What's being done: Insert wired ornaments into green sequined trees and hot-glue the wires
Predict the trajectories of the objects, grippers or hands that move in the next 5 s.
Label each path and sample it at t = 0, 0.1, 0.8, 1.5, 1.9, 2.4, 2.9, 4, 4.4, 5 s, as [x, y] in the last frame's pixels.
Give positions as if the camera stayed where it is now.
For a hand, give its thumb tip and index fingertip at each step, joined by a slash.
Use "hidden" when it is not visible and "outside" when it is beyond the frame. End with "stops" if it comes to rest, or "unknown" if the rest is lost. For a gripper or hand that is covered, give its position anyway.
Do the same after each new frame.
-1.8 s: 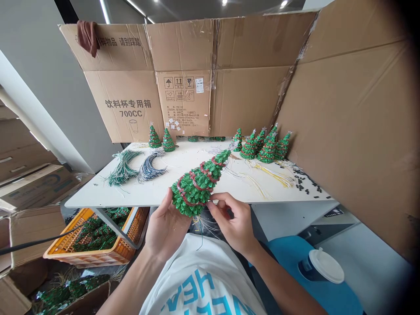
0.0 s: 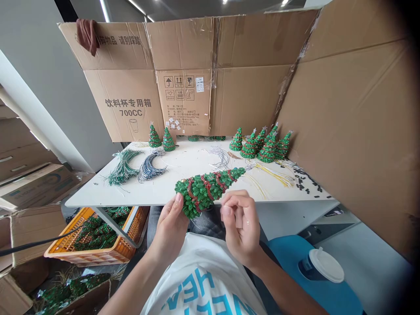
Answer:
left hand: [182, 190]/[193, 185] [182, 190]/[193, 186] [184, 194]/[192, 190] [187, 197]/[195, 194] [184, 195]/[193, 190] [185, 197]/[192, 194] [186, 197]/[194, 196] [184, 196]/[193, 193] [185, 196]/[192, 196] [184, 195]/[192, 197]
right hand: [228, 206]/[224, 209] [231, 205]/[229, 209] [211, 210]/[208, 209] [213, 210]/[210, 212] [220, 209]/[217, 209] [211, 210]/[210, 210] [210, 211]/[209, 214] [210, 210]/[207, 213] [211, 210]/[207, 212] [210, 212]/[207, 216]

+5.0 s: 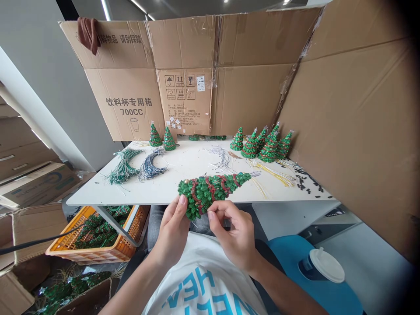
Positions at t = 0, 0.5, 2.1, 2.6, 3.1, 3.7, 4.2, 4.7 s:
green sequined tree with red garland: [208, 192] [205, 190] [207, 189] [216, 188] [215, 192] [208, 194] [205, 193] [206, 191]
left hand: [185, 195]/[193, 197] [183, 193]/[193, 189] [180, 184]/[194, 181] [175, 194]/[174, 195] [189, 207]/[192, 204] [186, 205]/[192, 206] stops
right hand: [211, 211]/[208, 216] [214, 210]/[210, 211] [208, 207]/[209, 182] [216, 209]/[216, 182] [208, 214]/[214, 190] [210, 210]/[221, 177] [208, 211]/[218, 178] [206, 209]/[211, 179]

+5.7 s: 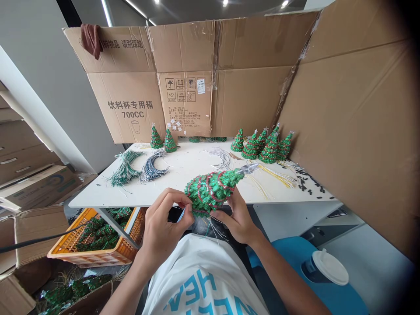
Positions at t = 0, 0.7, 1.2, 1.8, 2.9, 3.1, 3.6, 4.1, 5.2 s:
green sequined tree with red garland: [211, 191] [207, 190] [216, 182] [209, 184] [202, 184] [200, 185] [200, 186] [205, 181] [169, 183]
left hand: [186, 204]/[189, 207] [171, 196]/[175, 203] [158, 187]/[161, 204] [181, 191]/[182, 184] [185, 193]/[191, 183] [188, 197]/[191, 182] [196, 201]/[195, 181] [192, 211]/[189, 179] [163, 183]/[167, 172]
right hand: [210, 210]/[214, 181] [210, 207]/[213, 180] [220, 194]/[219, 175] [214, 197]/[213, 181] [208, 217]/[209, 180] [207, 219]/[211, 180] [204, 221]/[211, 179] [224, 207]/[214, 174] [250, 171]/[250, 170]

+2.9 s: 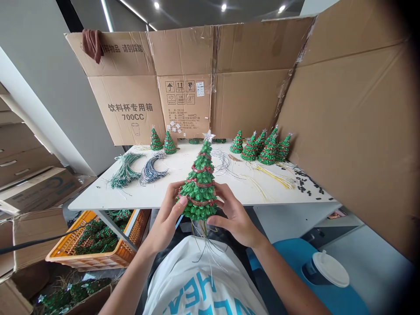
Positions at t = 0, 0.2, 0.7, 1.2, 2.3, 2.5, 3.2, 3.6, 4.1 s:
green sequined tree with red garland: [200, 186] [199, 187] [198, 188] [203, 183] [168, 185] [170, 184] stops
yellow wired ornament: [259, 189] [259, 189] [259, 189] [259, 189] hidden hidden [262, 180] [257, 181] [252, 180]
left hand: [184, 195]/[190, 185] [187, 199]/[190, 184] [195, 203]/[194, 183] [191, 213]/[187, 181] [162, 186]/[166, 174] [164, 185]/[169, 174] stops
right hand: [206, 218]/[208, 182] [205, 221]/[209, 182] [203, 223]/[210, 181] [221, 209]/[212, 176] [248, 173]/[249, 172] [258, 179]/[262, 175] [261, 180]/[265, 176] [252, 179]/[254, 176] [247, 179]/[249, 175]

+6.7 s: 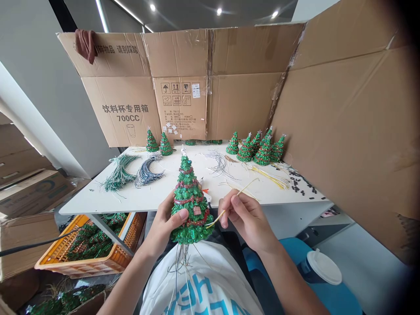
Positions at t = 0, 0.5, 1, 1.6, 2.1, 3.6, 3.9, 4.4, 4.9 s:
green sequined tree with red garland: [190, 203] [190, 203] [189, 202] [188, 201] [188, 201] [189, 201] [184, 196] [173, 190] [174, 190]
yellow wired ornament: [233, 198] [236, 196] [269, 204] [287, 236] [287, 223] [232, 202] [231, 199] [213, 177] [218, 175]
left hand: [184, 206]/[187, 187] [187, 206]/[189, 188] [186, 205]/[187, 187] [185, 204]/[187, 187] [186, 203]/[188, 187] [191, 203]/[191, 190] [183, 195]/[186, 187] [170, 187]/[178, 186] [171, 188]/[179, 186]
right hand: [233, 195]/[224, 212] [231, 198]/[221, 212] [233, 205]/[221, 212] [231, 215]/[221, 219] [229, 223]/[218, 230] [209, 213]/[206, 215] [212, 212]/[205, 205] [213, 208]/[209, 196] [230, 186]/[230, 183]

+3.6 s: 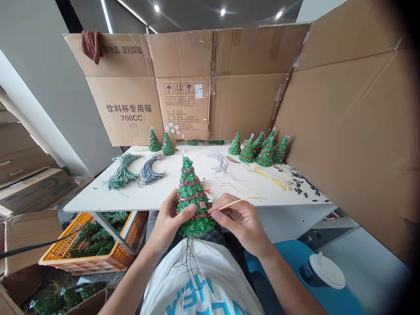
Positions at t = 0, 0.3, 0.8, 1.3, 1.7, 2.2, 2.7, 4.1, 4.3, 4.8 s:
green sequined tree with red garland: [192, 200] [187, 195] [176, 190] [177, 190] [178, 190] [179, 191] [179, 191] [181, 192] [185, 194] [187, 195]
yellow wired ornament: [235, 202] [234, 199] [216, 177] [221, 175] [222, 175] [224, 178] [224, 178] [225, 182] [228, 190] [229, 197]
left hand: [194, 203]/[194, 189] [186, 195]/[189, 187] [173, 186]/[181, 185] [174, 187]/[182, 185] [174, 187]/[182, 187] [175, 188]/[181, 186] [175, 188]/[183, 186] [177, 189]/[185, 187] [180, 192]/[187, 188] [185, 194]/[187, 186]
right hand: [212, 212]/[209, 215] [215, 212]/[208, 204] [215, 207]/[212, 196] [232, 186]/[233, 183] [253, 177]/[248, 176] [246, 194]/[246, 188] [245, 197]/[246, 185] [238, 191]/[240, 192] [221, 202]/[218, 200] [203, 210]/[196, 187]

